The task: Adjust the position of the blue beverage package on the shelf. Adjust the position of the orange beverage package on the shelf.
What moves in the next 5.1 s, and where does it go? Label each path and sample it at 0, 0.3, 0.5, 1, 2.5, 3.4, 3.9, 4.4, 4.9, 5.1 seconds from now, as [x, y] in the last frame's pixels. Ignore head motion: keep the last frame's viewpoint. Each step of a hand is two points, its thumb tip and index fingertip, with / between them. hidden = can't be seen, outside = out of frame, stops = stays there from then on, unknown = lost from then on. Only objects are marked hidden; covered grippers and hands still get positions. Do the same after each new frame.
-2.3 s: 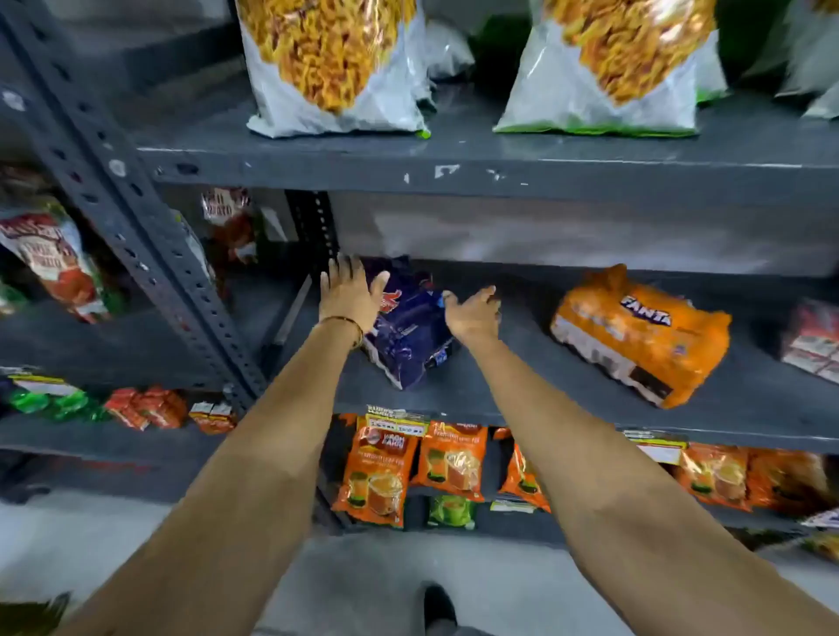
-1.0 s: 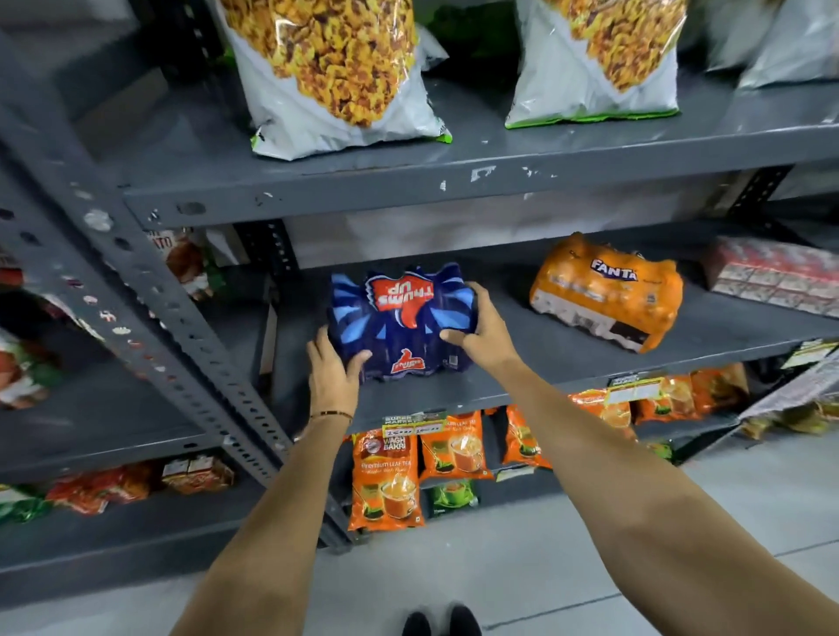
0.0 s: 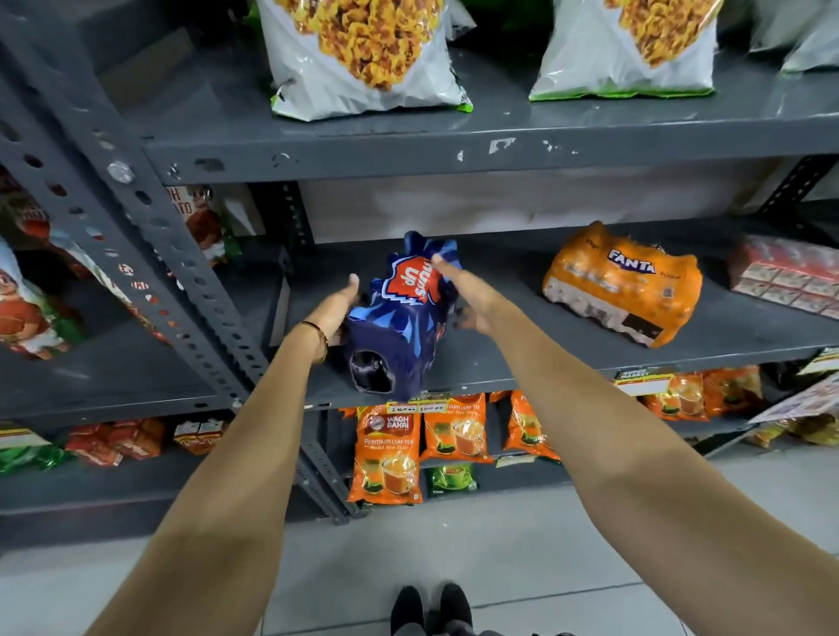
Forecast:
blue Thums Up bottle pack: [401, 319] [425, 320] [417, 314] [410, 318] [398, 333] [412, 325] stops
orange Fanta bottle pack: [623, 283] [623, 283] [623, 283] [623, 283] [623, 283] [627, 282] [620, 257] [617, 284] [617, 287] [615, 294]
left hand: [358, 273]/[372, 299] [376, 275]/[381, 311] [332, 251]/[342, 294] [365, 232]/[367, 265] [321, 296]/[308, 311] [630, 224]/[589, 233] [585, 259]/[556, 246] [554, 253]/[528, 256] [555, 241]/[560, 277] [566, 258]/[591, 308]
right hand: [434, 254]/[438, 280] [427, 264]/[436, 295] [411, 261]/[417, 281] [428, 314]/[443, 319] [460, 270]/[461, 301] [675, 265]/[678, 284] [667, 275]/[690, 260] [690, 285]/[702, 287] [703, 224]/[652, 256] [673, 215]/[626, 245]

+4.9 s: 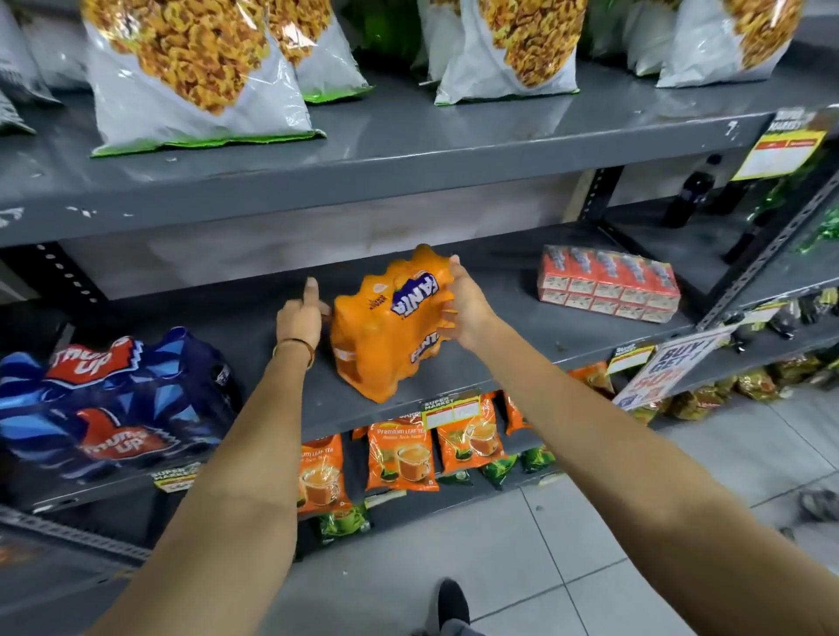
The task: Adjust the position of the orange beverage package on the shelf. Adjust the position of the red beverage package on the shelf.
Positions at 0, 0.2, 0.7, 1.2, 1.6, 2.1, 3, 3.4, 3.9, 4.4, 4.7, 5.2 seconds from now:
orange Fanta bottle pack: [395, 320] [394, 326] [394, 330] [399, 323] [396, 331] [401, 343] [415, 336] stops
red Maaza carton pack: [608, 283] [608, 283] [608, 283] [608, 283] [608, 283] [608, 283] [589, 289] [586, 275] [585, 276] [588, 291] [582, 293] [588, 287]
left hand: [313, 281]/[337, 315] [328, 298]/[353, 349] [376, 251]/[353, 244] [351, 293]/[318, 288] [348, 304]/[329, 299] [352, 304]/[314, 286] [570, 221]/[579, 250] [564, 214]/[554, 245] [560, 225]/[555, 260] [569, 267]/[600, 303] [582, 236]/[554, 224] [567, 250]/[552, 252]
right hand: [445, 252]/[426, 284] [420, 245]/[397, 275] [397, 322]/[415, 321] [449, 262]/[476, 279] [439, 277]/[458, 295] [470, 269]/[483, 294] [656, 235]/[643, 258] [668, 210]/[660, 239] [670, 229]/[632, 255] [647, 215]/[615, 236] [621, 297]/[608, 294] [652, 269]/[640, 239]

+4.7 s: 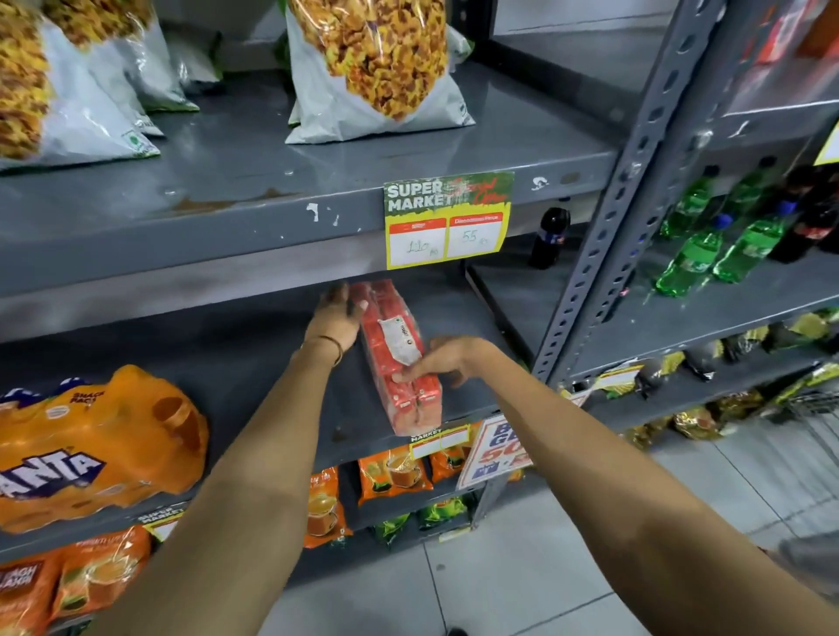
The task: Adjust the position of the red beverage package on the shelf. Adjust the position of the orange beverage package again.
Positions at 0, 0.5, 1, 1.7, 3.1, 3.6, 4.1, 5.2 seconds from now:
orange Fanta bottle pack: [94, 446] [94, 446] [94, 446] [94, 446] [94, 446] [94, 446] [65, 456] [138, 432]
red Maaza carton pack: [397, 357] [405, 350] [402, 356] [417, 369] [424, 368] [461, 357] stops
left hand: [365, 299]/[346, 281] [344, 317]/[340, 315] [353, 356]/[319, 335] [370, 378]/[338, 356] [355, 384]/[378, 400] [253, 390]/[251, 389] outside outside/[33, 436]
right hand: [387, 380]/[409, 364] [450, 338]/[451, 296] [432, 339]/[450, 308] [488, 359]/[471, 330] [502, 355]/[501, 366] [385, 367]/[412, 338] [110, 443]/[177, 415] [164, 395]/[208, 398]

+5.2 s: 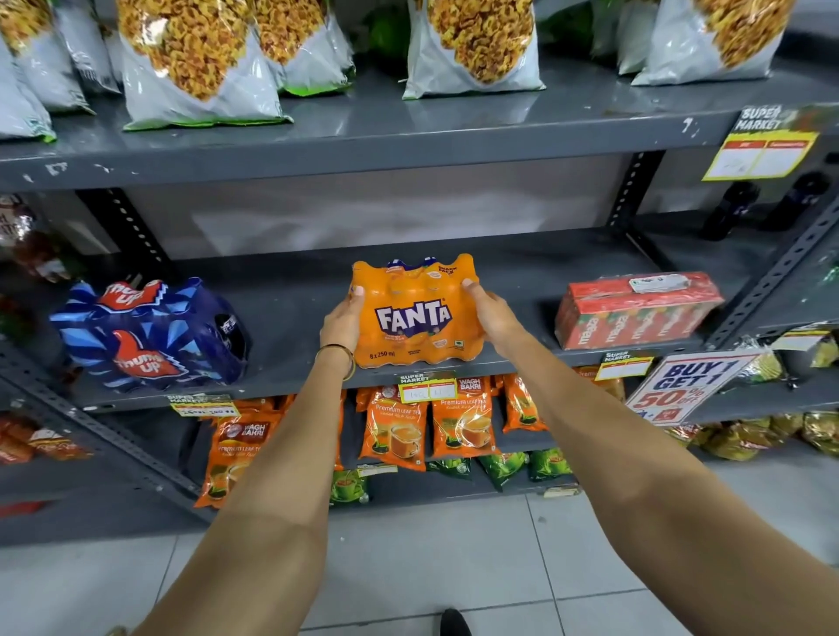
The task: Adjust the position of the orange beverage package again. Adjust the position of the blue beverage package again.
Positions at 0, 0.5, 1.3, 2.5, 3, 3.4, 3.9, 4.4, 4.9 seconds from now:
blue Thums Up bottle pack: [152, 334] [152, 334] [152, 334] [152, 334] [163, 334] [173, 334] stops
left hand: [357, 284]/[360, 297] [359, 283]/[365, 297] [362, 285]/[372, 304] [103, 282]/[84, 270] [77, 309]/[83, 305] [84, 310]/[92, 305] stops
right hand: [466, 275]/[469, 292] [468, 277]/[473, 292] [472, 277]/[477, 292] [227, 290]/[272, 276] [176, 303]/[215, 301] [193, 301]/[214, 303] [203, 303]/[223, 302] stops

